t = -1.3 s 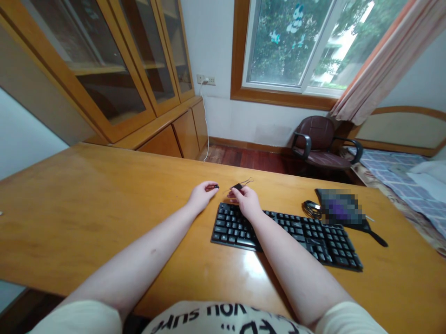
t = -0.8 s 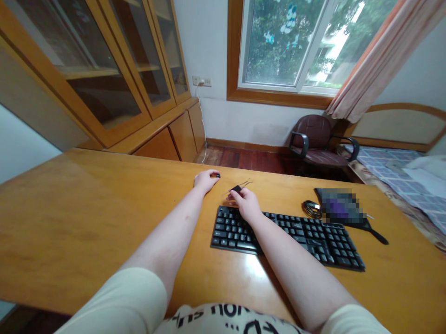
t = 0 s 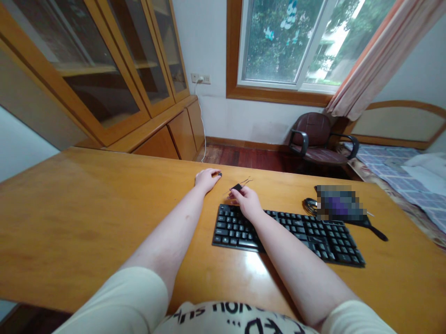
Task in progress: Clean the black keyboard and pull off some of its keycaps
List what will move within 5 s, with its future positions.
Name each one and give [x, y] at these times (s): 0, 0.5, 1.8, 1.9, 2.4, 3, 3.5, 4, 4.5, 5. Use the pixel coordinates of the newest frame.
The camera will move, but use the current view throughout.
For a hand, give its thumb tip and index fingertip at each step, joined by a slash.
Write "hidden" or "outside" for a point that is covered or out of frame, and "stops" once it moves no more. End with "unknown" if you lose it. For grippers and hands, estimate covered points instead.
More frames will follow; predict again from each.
wire keycap puller: [238, 187] [237, 187] [236, 195] [235, 198] [236, 196] [237, 194] stops
left hand: [220, 176]/[220, 172] [216, 179]/[211, 171] [233, 217]/[234, 204] [233, 216]/[234, 205] [231, 211]/[234, 205] [229, 208]/[235, 206] [230, 209]/[235, 205] [230, 208]/[235, 206] [231, 208]/[235, 205] [229, 208]/[230, 199]
right hand: [231, 190]/[232, 192] [235, 189]/[233, 192] [233, 200]/[231, 200] [231, 203]/[231, 203] [231, 200]/[234, 204] [232, 197]/[235, 204] [233, 197]/[235, 204] [233, 196]/[235, 204] [234, 193]/[235, 201] [232, 195]/[230, 200]

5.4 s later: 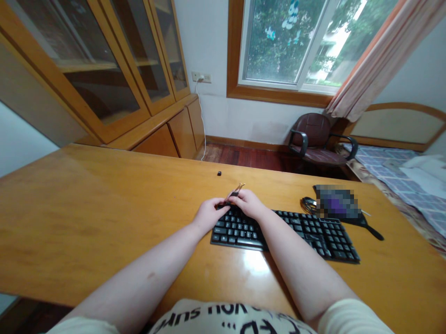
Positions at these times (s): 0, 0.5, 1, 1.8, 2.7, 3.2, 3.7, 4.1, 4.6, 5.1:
wire keycap puller: [235, 193] [237, 191] [241, 187] [252, 181] [256, 181] [255, 180] [255, 181] [252, 181] [253, 176] [251, 182]
black keycap: [224, 203] [224, 200] [221, 200] [225, 185] [224, 174] stops
left hand: [229, 207]/[230, 202] [225, 199]/[228, 199] [220, 200]/[225, 198] [226, 186]/[229, 183] [223, 176]/[226, 173] [222, 176]/[225, 173] [221, 176]/[222, 169] [233, 186]/[231, 177] [236, 215]/[233, 203] [217, 181]/[216, 176]
right hand: [229, 198]/[226, 203] [230, 196]/[227, 199] [235, 189]/[232, 193] [245, 181]/[241, 186] [250, 180]/[244, 185] [249, 180]/[243, 184] [249, 180]/[244, 184] [246, 181]/[245, 180] [248, 176]/[246, 180] [247, 180]/[245, 184]

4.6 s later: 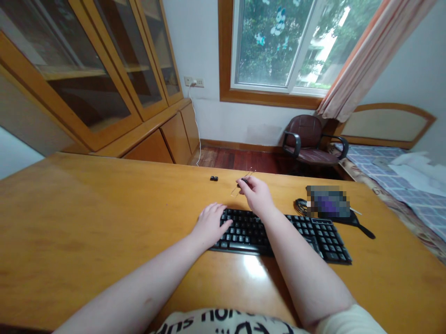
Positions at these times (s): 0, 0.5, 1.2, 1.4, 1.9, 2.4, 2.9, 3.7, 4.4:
left hand: [229, 220]/[227, 208] [210, 186]/[209, 182] [217, 183]/[217, 179] [217, 183]/[217, 178] [216, 183]/[217, 178] [219, 184]/[220, 178] [217, 184]/[218, 177] stops

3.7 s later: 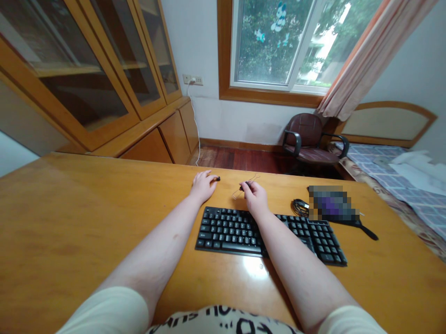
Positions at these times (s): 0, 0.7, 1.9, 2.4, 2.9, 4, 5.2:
wire keycap puller: [246, 185] [245, 185] [245, 185] [245, 185] [245, 185] [239, 188] [225, 203]
left hand: [215, 182]/[217, 178] [218, 184]/[218, 175] [211, 179]/[211, 171] [218, 188]/[221, 178] [216, 184]/[220, 176] [215, 184]/[217, 179] [223, 214]/[222, 214]
right hand: [243, 184]/[240, 187] [242, 184]/[240, 188] [242, 184]/[240, 188] [242, 184]/[239, 188] [242, 184]/[239, 188] [235, 189]/[235, 188] [220, 209]/[223, 209]

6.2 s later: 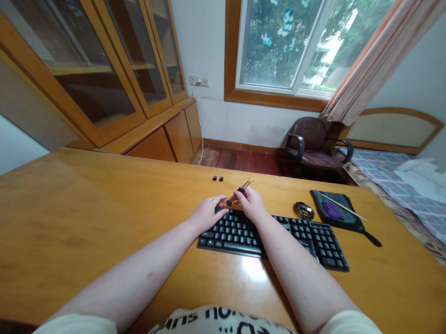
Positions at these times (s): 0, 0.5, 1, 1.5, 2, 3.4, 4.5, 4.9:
wire keycap puller: [240, 191] [236, 194] [233, 196] [236, 194] [236, 193] [241, 190] [244, 188] [253, 185]
black keycap: [229, 202] [225, 204] [224, 203] [221, 208] [225, 204] [222, 201] [222, 198] [223, 185]
left hand: [227, 211]/[228, 200] [225, 208]/[227, 203] [224, 207]/[227, 202] [221, 202]/[219, 202] [225, 209]/[223, 201] [224, 205]/[226, 197] [222, 202]/[224, 197] [223, 189]/[226, 185]
right hand: [235, 192]/[234, 197] [231, 197]/[228, 201] [228, 200]/[225, 202] [231, 197]/[228, 200] [231, 196]/[229, 198] [237, 191]/[236, 194] [240, 188]/[239, 192] [252, 181]/[251, 185]

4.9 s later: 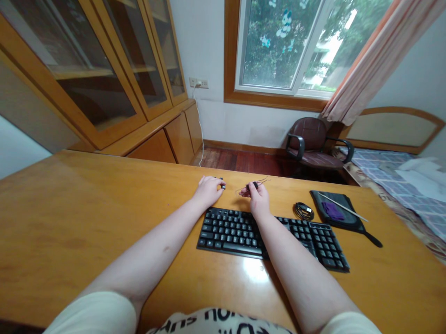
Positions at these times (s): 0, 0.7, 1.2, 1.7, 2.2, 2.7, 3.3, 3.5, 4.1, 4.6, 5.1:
left hand: [223, 190]/[225, 186] [224, 186]/[227, 182] [224, 191]/[225, 184] [226, 190]/[227, 182] [228, 190]/[230, 181] [227, 188]/[228, 184] [230, 192]/[231, 190] [228, 190]/[230, 188] [225, 187]/[227, 186] [225, 187]/[226, 182] [214, 178]/[215, 178]

